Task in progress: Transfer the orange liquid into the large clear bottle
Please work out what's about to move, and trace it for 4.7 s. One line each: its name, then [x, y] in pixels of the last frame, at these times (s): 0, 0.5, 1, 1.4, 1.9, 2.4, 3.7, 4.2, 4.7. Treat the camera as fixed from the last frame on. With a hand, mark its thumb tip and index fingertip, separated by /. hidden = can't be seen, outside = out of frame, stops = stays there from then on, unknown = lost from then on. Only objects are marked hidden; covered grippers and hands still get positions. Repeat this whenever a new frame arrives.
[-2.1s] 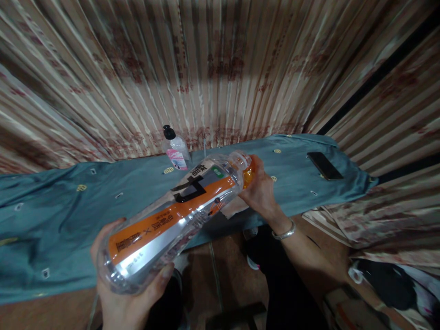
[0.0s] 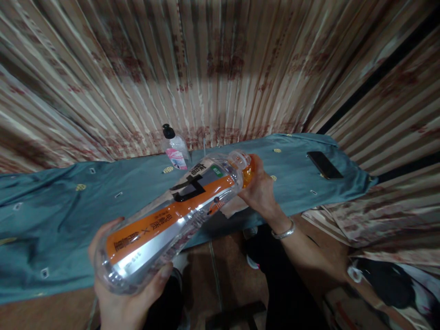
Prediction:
large clear bottle with orange label: [171, 221] [171, 221] [171, 221] [170, 221] [171, 222] [171, 221] [171, 219] [174, 215] [176, 211]

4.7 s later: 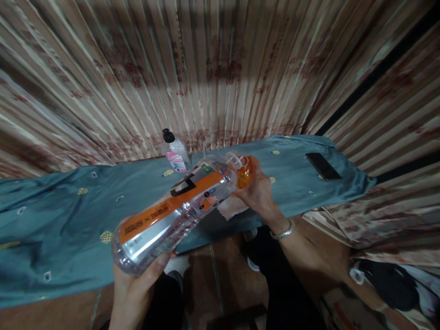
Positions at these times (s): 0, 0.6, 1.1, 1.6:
left hand: [169, 247]/[141, 217] [164, 246]/[139, 213] [158, 248]/[128, 210] [155, 245]/[123, 209]

